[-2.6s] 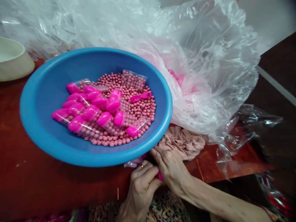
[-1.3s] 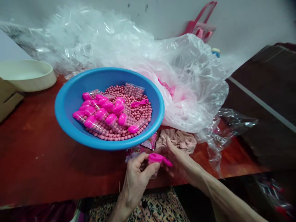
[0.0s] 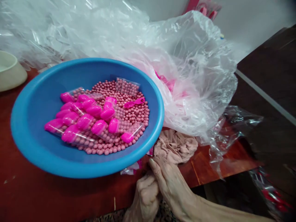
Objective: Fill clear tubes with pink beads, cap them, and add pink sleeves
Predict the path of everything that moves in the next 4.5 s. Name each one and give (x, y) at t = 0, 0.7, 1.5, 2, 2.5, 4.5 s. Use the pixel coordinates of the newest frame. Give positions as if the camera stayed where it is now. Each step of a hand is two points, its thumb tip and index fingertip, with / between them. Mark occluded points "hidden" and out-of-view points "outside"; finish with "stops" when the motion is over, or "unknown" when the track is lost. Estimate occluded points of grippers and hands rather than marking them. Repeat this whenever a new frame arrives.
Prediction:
clear tube of pink beads: hidden (154, 177) (151, 191) (148, 187) (144, 180) (130, 120)
pink flip cap: hidden (158, 170) (160, 185) (158, 180) (155, 173) (122, 124)
pink flip cap: (134, 103) (134, 103) (134, 103) (134, 103) (134, 103) (121, 72)
left hand: (160, 184)/(174, 190) (163, 179)/(163, 173) (168, 204)/(159, 178) unknown
right hand: (151, 160)/(148, 171) (167, 142)/(153, 160) (163, 163)/(148, 172) (163, 181)/(154, 171) unknown

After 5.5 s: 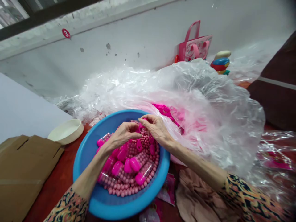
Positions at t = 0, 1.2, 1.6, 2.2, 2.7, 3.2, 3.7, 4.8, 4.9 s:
clear tube of pink beads: hidden (130, 149) (149, 180) (174, 221) outside outside hidden hidden hidden
pink flip cap: hidden (162, 163) outside outside (178, 219) outside outside outside outside
left hand: (139, 133)/(140, 131) (137, 155)/(132, 150) unknown
right hand: (140, 117)/(140, 121) (162, 142)/(157, 140) (185, 196)/(181, 200) (176, 206)/outside (175, 210)/(176, 218) outside/(175, 211) outside/(177, 214) outside/(180, 212) outside/(180, 212)

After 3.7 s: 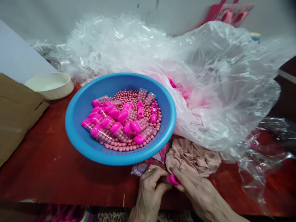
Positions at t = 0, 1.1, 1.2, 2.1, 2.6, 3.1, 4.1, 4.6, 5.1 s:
left hand: (168, 181)/(172, 181) (168, 183)/(170, 180) (168, 183)/(171, 180) (166, 180)/(174, 179) (174, 184)/(180, 182) (171, 183)/(179, 182) (175, 188)/(184, 191) (169, 193)/(183, 192) (174, 199)/(183, 204)
right hand: (180, 181)/(175, 166) (177, 179)/(175, 165) (177, 180)/(176, 165) (172, 185)/(163, 164) (157, 153)/(156, 162) (157, 153)/(156, 165) (169, 161)/(163, 171) (156, 165)/(153, 169) (157, 166)/(149, 169)

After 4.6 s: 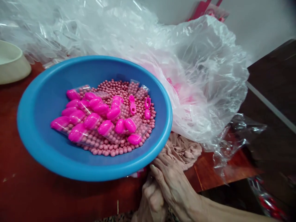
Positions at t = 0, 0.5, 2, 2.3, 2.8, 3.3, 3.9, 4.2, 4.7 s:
clear tube of pink beads: hidden hidden hidden (168, 187) (160, 194) (163, 209) (155, 192) (145, 180) (131, 162)
pink flip cap: hidden hidden (167, 181) (175, 182) (162, 175) (168, 189) (166, 185) (144, 165) (113, 138)
crumpled beige cloth: (182, 150) (182, 150) (182, 150) (182, 150) (182, 150) (182, 150) (182, 150) (182, 150) (189, 157)
left hand: (163, 188)/(176, 184) (168, 192)/(174, 195) (169, 176)/(174, 179) (180, 192)/(179, 188) (170, 181)/(158, 163) (173, 184)/(164, 177) (169, 192)/(163, 179) unknown
right hand: (152, 164)/(147, 168) (153, 166)/(144, 168) (153, 148)/(154, 163) (164, 146)/(155, 165) (165, 213)/(165, 162) (168, 205)/(181, 180) (180, 203)/(172, 177) (181, 183)/(172, 175) (189, 153)/(178, 155)

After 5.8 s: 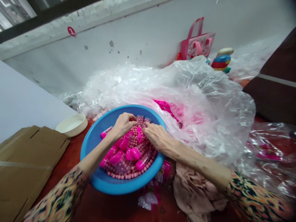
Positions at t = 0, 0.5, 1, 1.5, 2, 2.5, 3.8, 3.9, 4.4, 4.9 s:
clear tube of pink beads: (140, 120) (140, 119) (182, 211) (175, 208) hidden hidden hidden hidden hidden hidden
pink flip cap: (161, 139) (176, 143) (192, 180) (184, 208) (187, 214) (180, 212) (181, 218) outside (182, 218) outside
left hand: (138, 121)/(138, 124) (145, 116)/(141, 120) (188, 221)/(191, 214) (184, 208)/(183, 206) (186, 212)/(187, 210) (182, 212)/(184, 208) (175, 211)/(183, 221) (174, 213)/outside (176, 207)/(186, 210) outside
right hand: (146, 135)/(144, 136) (181, 138)/(176, 138) (198, 175)/(194, 174) (189, 201)/(189, 212) (188, 204)/(189, 213) (178, 213)/(173, 199) (171, 188)/(165, 190) (170, 190)/(166, 195) (171, 190)/(162, 183) (173, 189)/(172, 192)

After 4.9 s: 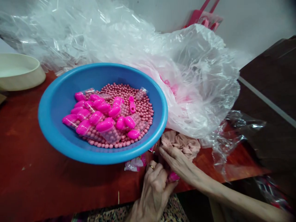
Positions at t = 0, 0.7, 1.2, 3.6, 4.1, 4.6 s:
clear tube of pink beads: hidden hidden hidden (147, 138) (122, 134) (122, 134)
pink flip cap: (173, 176) hidden hidden (164, 141) (112, 143) (112, 143)
crumpled beige cloth: (181, 146) (181, 146) (181, 146) (181, 146) (179, 154) (182, 150)
left hand: (174, 178)/(175, 174) (159, 179)/(169, 163) (161, 175)/(172, 163) unknown
right hand: (161, 153)/(157, 155) (159, 153)/(154, 153) (158, 150)/(156, 158) (171, 151)/(160, 153) (178, 156)/(173, 146) (184, 150)/(178, 148)

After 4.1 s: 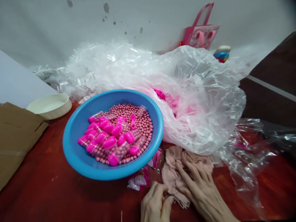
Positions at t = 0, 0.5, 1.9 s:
clear tube of pink beads: (141, 112) (141, 112) (146, 131)
crumpled beige cloth: (185, 173) (188, 169) (189, 190)
right hand: (184, 176)/(177, 163) (188, 168)/(182, 166) (154, 137)/(146, 121)

